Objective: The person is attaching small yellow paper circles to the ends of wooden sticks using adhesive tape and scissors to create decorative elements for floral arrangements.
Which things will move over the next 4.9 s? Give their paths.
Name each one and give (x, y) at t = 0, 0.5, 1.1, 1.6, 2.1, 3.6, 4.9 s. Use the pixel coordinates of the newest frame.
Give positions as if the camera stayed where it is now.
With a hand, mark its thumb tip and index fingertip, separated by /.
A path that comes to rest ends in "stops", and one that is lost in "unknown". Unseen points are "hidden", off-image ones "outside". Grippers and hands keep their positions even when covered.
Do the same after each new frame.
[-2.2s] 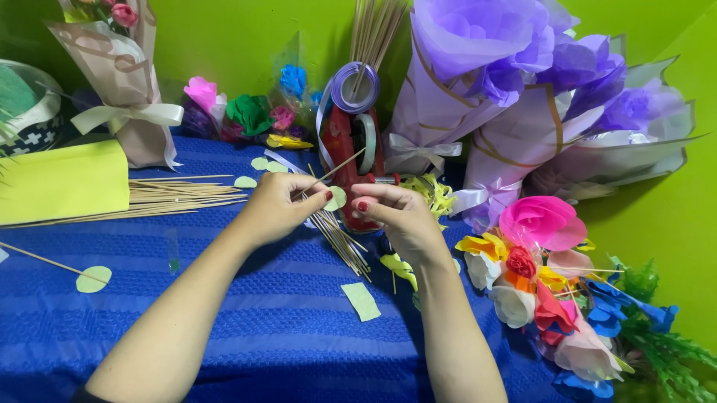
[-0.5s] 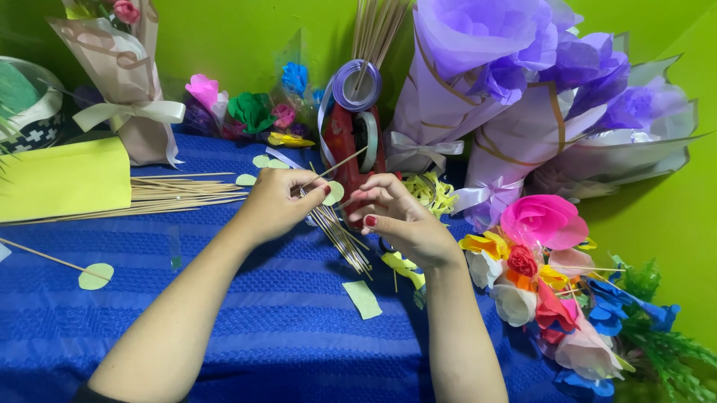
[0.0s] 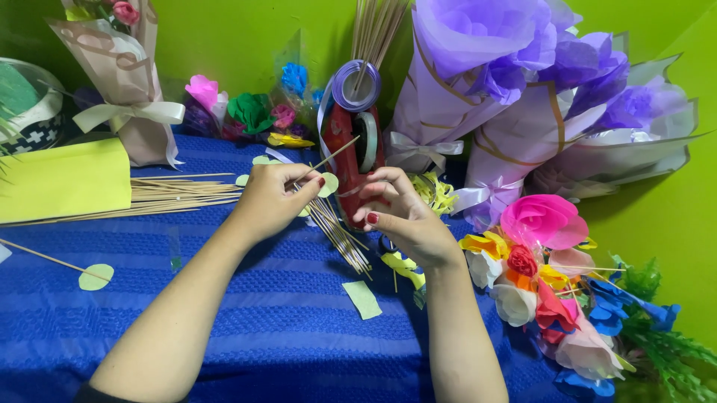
thin wooden stick: (326, 159) (323, 158) (330, 159) (331, 162) (332, 164) (344, 169) (354, 175)
small pale yellow paper circle: (327, 185) (326, 183) (336, 202) (338, 200) (339, 200) (380, 199) (391, 198)
left hand: (316, 183)/(323, 185) (315, 179)/(321, 181) (327, 200)/(328, 190) (328, 196)/(331, 187) (331, 197)/(334, 190) (320, 175)/(329, 174) (325, 177)/(333, 173)
right hand: (366, 217)/(370, 174) (360, 208)/(368, 172) (344, 221)/(336, 184) (340, 223)/(335, 184) (341, 221)/(334, 184) (391, 173)/(393, 148) (396, 170)/(392, 162)

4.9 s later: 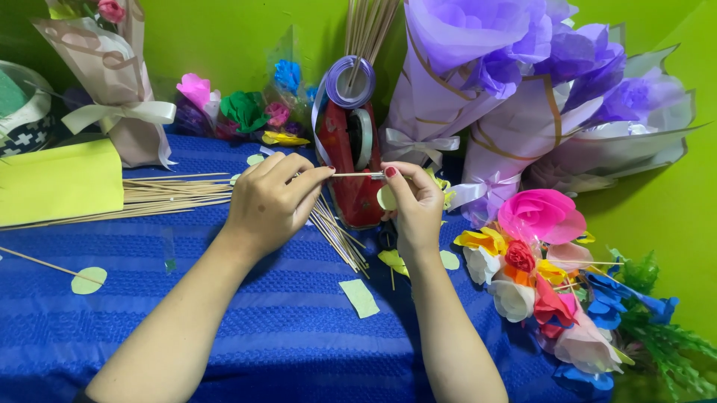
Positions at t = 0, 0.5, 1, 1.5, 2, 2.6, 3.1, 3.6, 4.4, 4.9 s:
thin wooden stick: (348, 175) (348, 171) (345, 171) (348, 173) (353, 178) (356, 189) stops
small pale yellow paper circle: (387, 197) (382, 194) (378, 184) (387, 187) (388, 187) (384, 192) (387, 194) (387, 191) stops
left hand: (319, 177)/(327, 173) (315, 173)/(325, 168) (317, 169)/(321, 170) (322, 172)/(323, 172) (325, 179)/(326, 188) (329, 181)/(326, 208) (340, 195)/(338, 196) stops
right hand: (390, 169)/(387, 160) (384, 170)/(381, 159) (380, 172)/(380, 166) (384, 173)/(384, 159) (388, 174)/(389, 157) (389, 185)/(388, 171) (392, 185)/(389, 174) (386, 184)/(386, 171) (396, 182)/(396, 171) (400, 177)/(396, 168)

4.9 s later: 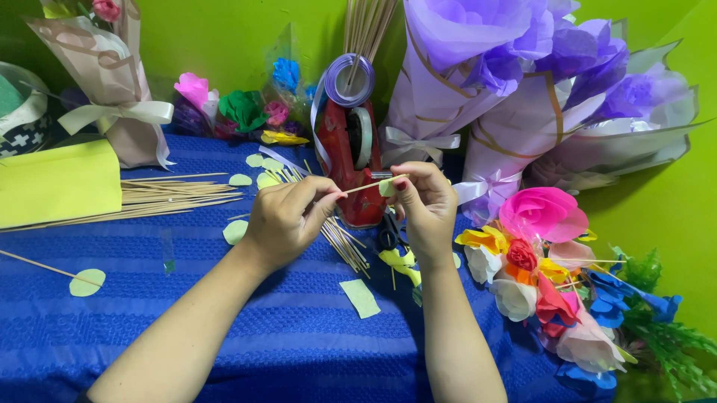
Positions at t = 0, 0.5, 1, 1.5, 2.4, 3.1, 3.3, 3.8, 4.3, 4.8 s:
thin wooden stick: (360, 188) (365, 198) (370, 205) (373, 205) (381, 204) (379, 206) (379, 213) (376, 208) (358, 172) (361, 177)
small pale yellow paper circle: (388, 187) (387, 187) (404, 194) (403, 193) (428, 189) (418, 185) (419, 191) (411, 186) (390, 150) (392, 161)
left hand: (338, 190)/(335, 195) (344, 200)/(345, 209) (350, 205)/(348, 224) (355, 207)/(361, 216) (358, 213)/(356, 214) (357, 218)/(358, 227) (358, 218)/(361, 239) (356, 214)/(358, 236) (340, 187)/(345, 191) (339, 189)/(342, 194)
right hand: (400, 176)/(396, 167) (401, 182)/(387, 181) (402, 195)/(399, 193) (406, 190)/(404, 191) (414, 186)/(426, 195) (397, 196)/(390, 193) (393, 201)/(395, 203) (414, 200)/(396, 187) (432, 155)/(426, 134) (402, 156)/(427, 144)

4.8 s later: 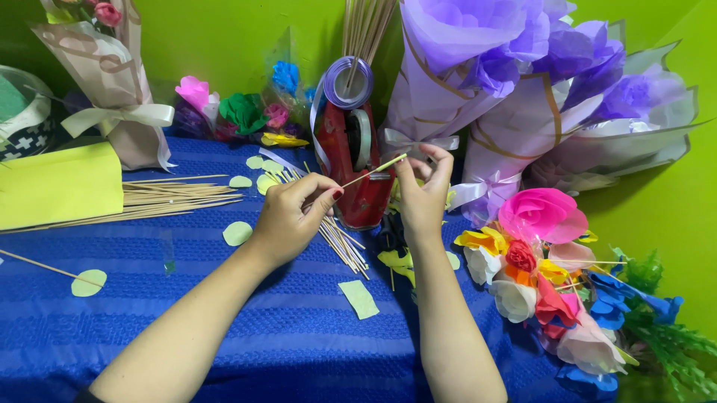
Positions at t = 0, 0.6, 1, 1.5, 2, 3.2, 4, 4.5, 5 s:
thin wooden stick: (358, 178) (361, 182) (362, 182) (363, 181) (354, 176) (362, 189) (366, 199) (362, 184) (365, 189)
small pale yellow paper circle: (390, 162) (394, 167) (396, 169) (395, 167) (385, 159) (394, 176) (400, 182) (394, 174) (398, 181)
left hand: (337, 190)/(340, 195) (337, 192)/(342, 196) (337, 192)/(341, 196) (339, 193)/(343, 197) (333, 189)/(338, 193) (339, 197)/(342, 203) (343, 202)/(342, 221) (339, 197)/(336, 195) (337, 193)/(339, 197)
right hand: (400, 157)/(424, 145) (390, 180)/(409, 163) (374, 188)/(392, 173) (376, 182)/(396, 174) (405, 171)/(432, 169) (404, 169)/(399, 168) (400, 180)/(394, 176) stops

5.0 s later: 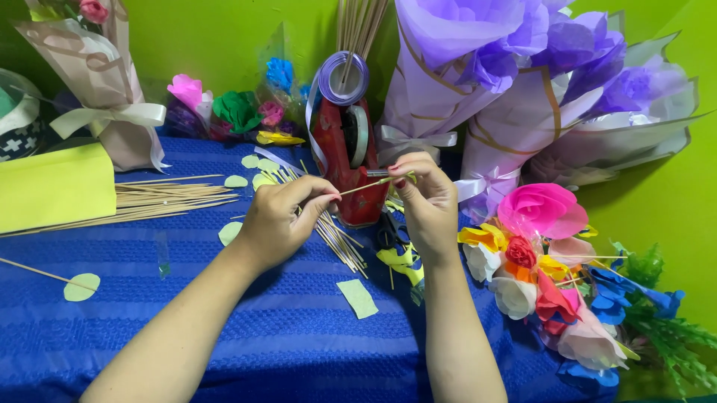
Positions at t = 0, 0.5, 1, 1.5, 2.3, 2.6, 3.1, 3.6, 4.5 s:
thin wooden stick: (362, 187) (370, 199) (375, 213) (378, 208) (348, 164) (348, 164) (347, 164) (350, 167) (361, 183)
small pale yellow paper circle: (395, 178) (409, 185) (414, 192) (416, 188) (375, 141) (375, 144) (376, 145) (381, 150) (396, 165)
left hand: (334, 191)/(336, 195) (343, 206)/(348, 212) (353, 218)/(358, 236) (353, 218)/(364, 235) (332, 182)/(341, 185) (328, 180)/(337, 185) (327, 179)/(336, 186) (325, 181)/(334, 185) (331, 195)/(341, 189)
right hand: (396, 174)/(392, 168) (401, 190)/(393, 185) (405, 200)/(405, 199) (401, 193)/(413, 198) (382, 157)/(374, 165) (381, 158)/(378, 169) (370, 188)/(382, 205) (375, 180)/(375, 187) (379, 175)/(372, 186)

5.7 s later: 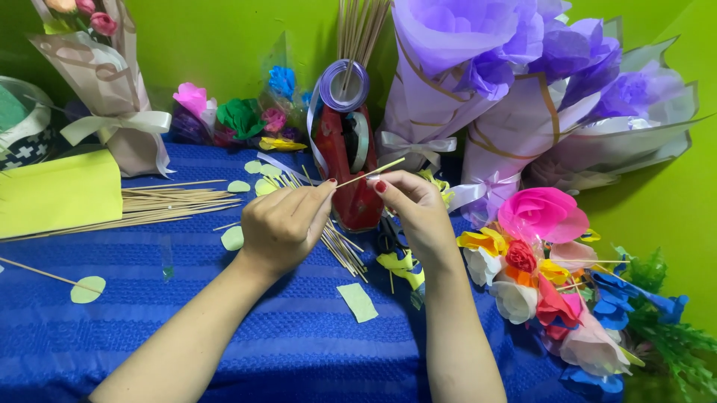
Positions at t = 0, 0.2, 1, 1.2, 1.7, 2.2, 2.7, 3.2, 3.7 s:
thin wooden stick: (357, 178) (361, 182) (370, 194) (368, 192) (357, 180) (367, 190) (365, 187) (371, 197) (370, 191)
small pale yellow paper circle: (390, 165) (395, 167) (408, 179) (405, 179) (389, 165) (399, 174) (399, 171) (404, 181) (401, 173)
left hand: (329, 191)/(332, 183) (332, 195)/(335, 188) (342, 207)/(351, 206) (340, 202)/(349, 204) (332, 193)/(342, 197) (341, 203)/(354, 206) (339, 197)/(346, 198) (344, 204)/(354, 210) (343, 203)/(354, 212)
right hand: (371, 183)/(362, 180) (376, 178)/(366, 185) (386, 187)/(383, 181) (381, 189)/(380, 182) (387, 180)/(390, 142) (384, 178)/(380, 179) (382, 176)/(381, 181) (386, 184)/(381, 189) (431, 182)/(381, 167)

